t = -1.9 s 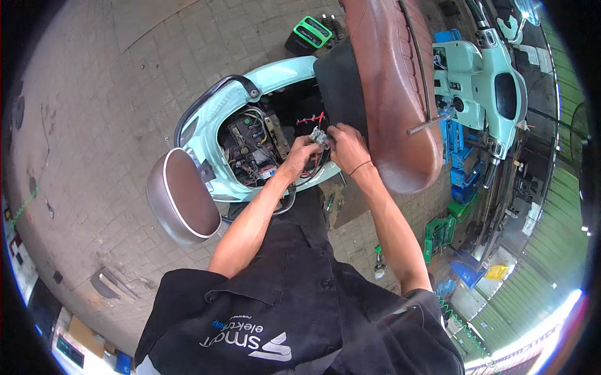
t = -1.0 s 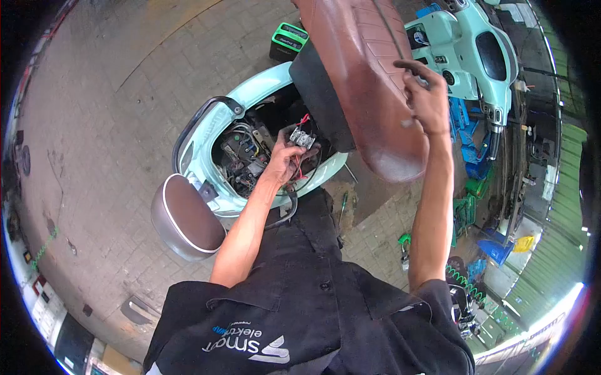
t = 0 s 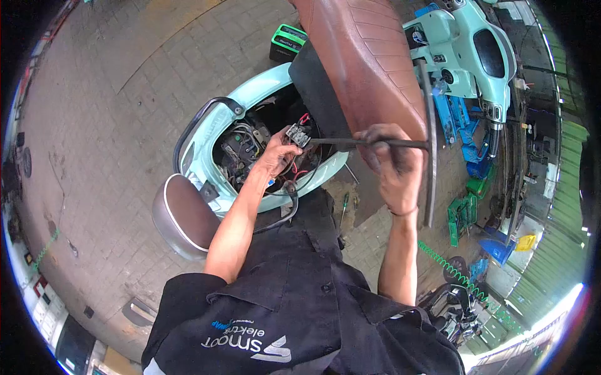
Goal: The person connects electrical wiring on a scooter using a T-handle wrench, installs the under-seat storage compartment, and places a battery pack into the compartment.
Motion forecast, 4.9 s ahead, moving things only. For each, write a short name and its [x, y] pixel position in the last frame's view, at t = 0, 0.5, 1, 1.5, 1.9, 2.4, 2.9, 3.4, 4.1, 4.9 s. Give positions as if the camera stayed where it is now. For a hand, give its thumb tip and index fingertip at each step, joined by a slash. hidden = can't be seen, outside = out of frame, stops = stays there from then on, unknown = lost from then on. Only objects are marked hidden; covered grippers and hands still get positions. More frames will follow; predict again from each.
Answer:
T-handle wrench: [380, 142] [360, 125] [342, 120] [344, 124] [356, 128] [355, 134] [361, 126] [358, 123] [362, 118] [364, 118]
left hand: [300, 152]/[302, 129] [302, 152]/[304, 130] [301, 154]/[305, 129] [304, 156]/[308, 128] [297, 123]/[307, 124] [302, 126]/[312, 129] [304, 127]/[314, 130] [304, 127]/[314, 130] [305, 129]/[314, 130] [304, 156]/[312, 133]
right hand: [373, 142]/[371, 141] [355, 123]/[350, 125] [343, 120]/[349, 112] [347, 121]/[343, 109] [410, 116]/[386, 110] [410, 129]/[393, 130] [395, 121]/[394, 105] [377, 114]/[381, 107] [369, 116]/[378, 106] [409, 101]/[397, 84]

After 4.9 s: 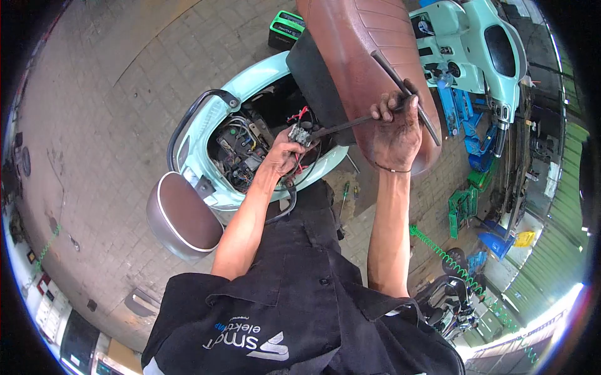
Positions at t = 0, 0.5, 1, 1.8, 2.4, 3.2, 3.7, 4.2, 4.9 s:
T-handle wrench: [366, 118] [366, 130] [358, 154] [407, 202] [361, 192] [355, 157] [355, 154] [355, 154] hidden
wired terminal block: [300, 136] [297, 132] [290, 126] [292, 132] hidden hidden hidden [300, 134] [304, 133]
small black terminal cover: hidden hidden hidden hidden hidden [358, 81] [364, 82] [349, 179] [301, 132]
left hand: [302, 151]/[311, 127] [297, 145]/[308, 126] [288, 139]/[298, 128] [293, 124]/[302, 123] [316, 133]/[307, 133] [298, 137]/[287, 132] [293, 120]/[281, 115] [297, 128]/[297, 123] [298, 131]/[307, 126]
right hand: [417, 101]/[404, 81] [388, 121]/[399, 109] [380, 157]/[388, 160] [437, 211]/[440, 216] [378, 202]/[378, 206] [361, 167]/[360, 166] [387, 96]/[387, 92] [369, 184]/[366, 177] [315, 133]/[314, 127]

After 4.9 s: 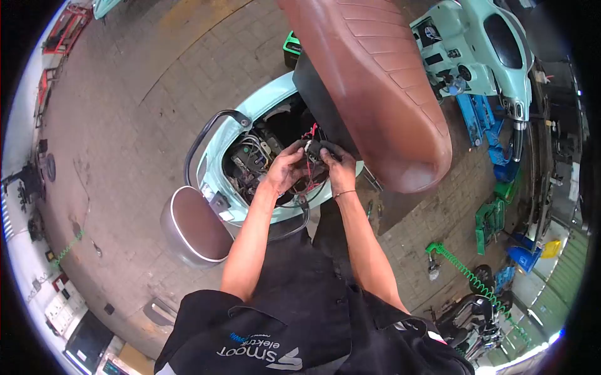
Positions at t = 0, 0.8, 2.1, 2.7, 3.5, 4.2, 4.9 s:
small black terminal cover: [315, 149] [328, 155] [315, 151] [303, 150] [288, 148] stops
left hand: [303, 147]/[313, 142] [309, 151]/[314, 145] [304, 144]/[305, 143] [304, 147]/[305, 146] [296, 138]/[305, 144] [301, 147]/[304, 149] [296, 137]/[305, 142]
right hand: [322, 149]/[321, 143] [327, 151]/[325, 147] [318, 152]/[308, 157] [304, 150]/[316, 145] [311, 151]/[304, 150] [307, 144]/[303, 151] [311, 148]/[307, 148]

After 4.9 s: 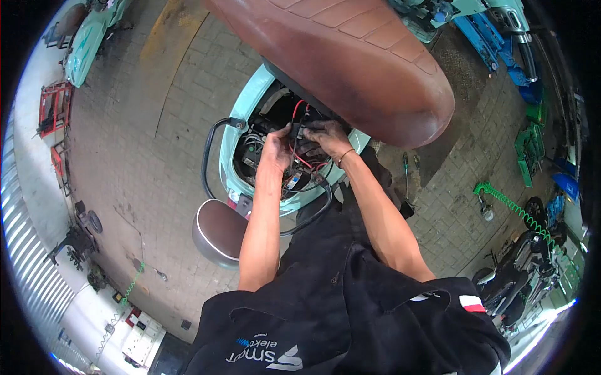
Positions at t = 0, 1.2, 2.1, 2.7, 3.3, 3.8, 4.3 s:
left hand: [289, 123]/[299, 124] [302, 129]/[303, 128] [286, 127]/[292, 127] [287, 132]/[297, 127] [309, 127]/[308, 125] [290, 125]/[301, 124] [292, 127]/[302, 119]
right hand: [305, 129]/[302, 129] [306, 135]/[312, 134] [298, 142]/[302, 136] [295, 136]/[307, 132] [310, 138]/[319, 121] [302, 141]/[312, 128] [304, 137]/[310, 127]

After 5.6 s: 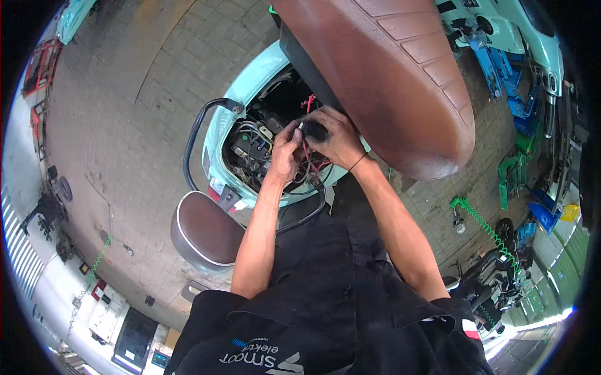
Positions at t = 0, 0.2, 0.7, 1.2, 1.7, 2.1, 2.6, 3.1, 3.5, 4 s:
wired terminal block: [307, 128] [303, 129] [303, 131] [288, 125] [287, 128] [292, 129] [291, 129] [287, 130] [294, 132] [295, 133]
small black terminal cover: [316, 130] [316, 129] [314, 125] [298, 131] [296, 130] [300, 134] [297, 135] [293, 132] [301, 133] [302, 128]
left hand: [300, 126]/[310, 119] [292, 125]/[305, 118] [290, 125]/[305, 121] [276, 117]/[293, 118] [281, 118]/[296, 119] [290, 121]/[302, 122] [294, 123]/[304, 123] [299, 129]/[308, 129] [309, 136]/[307, 127] [305, 141]/[302, 124]
right hand: [311, 136]/[309, 118] [309, 136]/[307, 117] [316, 125]/[310, 115] [307, 128]/[300, 117] [308, 130]/[297, 124] [318, 135]/[309, 130] [317, 133]/[305, 128] [314, 132]/[295, 119] [319, 131]/[304, 124] [303, 130]/[300, 117]

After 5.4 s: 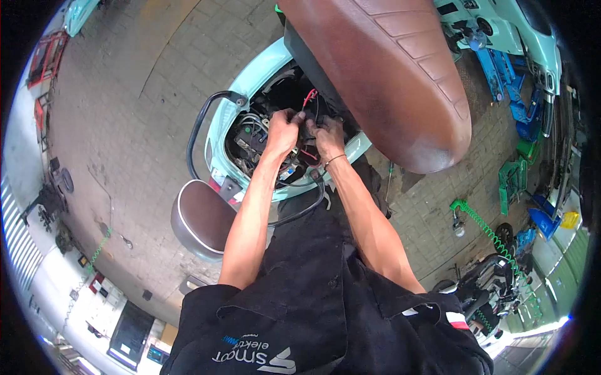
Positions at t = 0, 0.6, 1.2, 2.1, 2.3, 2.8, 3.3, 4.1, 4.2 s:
brown scooter seat: [390, 70] [390, 70] [381, 20] [298, 118] [286, 126] [291, 83] [234, 280] [493, 6] [493, 3]
black under-seat storage compartment: [310, 67] [310, 67] hidden hidden hidden hidden [251, 220] [286, 132] [288, 135]
left hand: [304, 115]/[302, 121] [262, 64]/[260, 72] outside [248, 257]/[240, 234] [258, 259]/[241, 231] [277, 263]/[232, 234] [271, 274]/[253, 215] [265, 216]/[246, 191] [262, 214]/[248, 189]
right hand: [309, 121]/[308, 121] [389, 160]/[383, 153] [456, 123]/[430, 116] outside/[396, 4] [408, 8]/[398, 20] outside [218, 286]/[180, 265] unknown

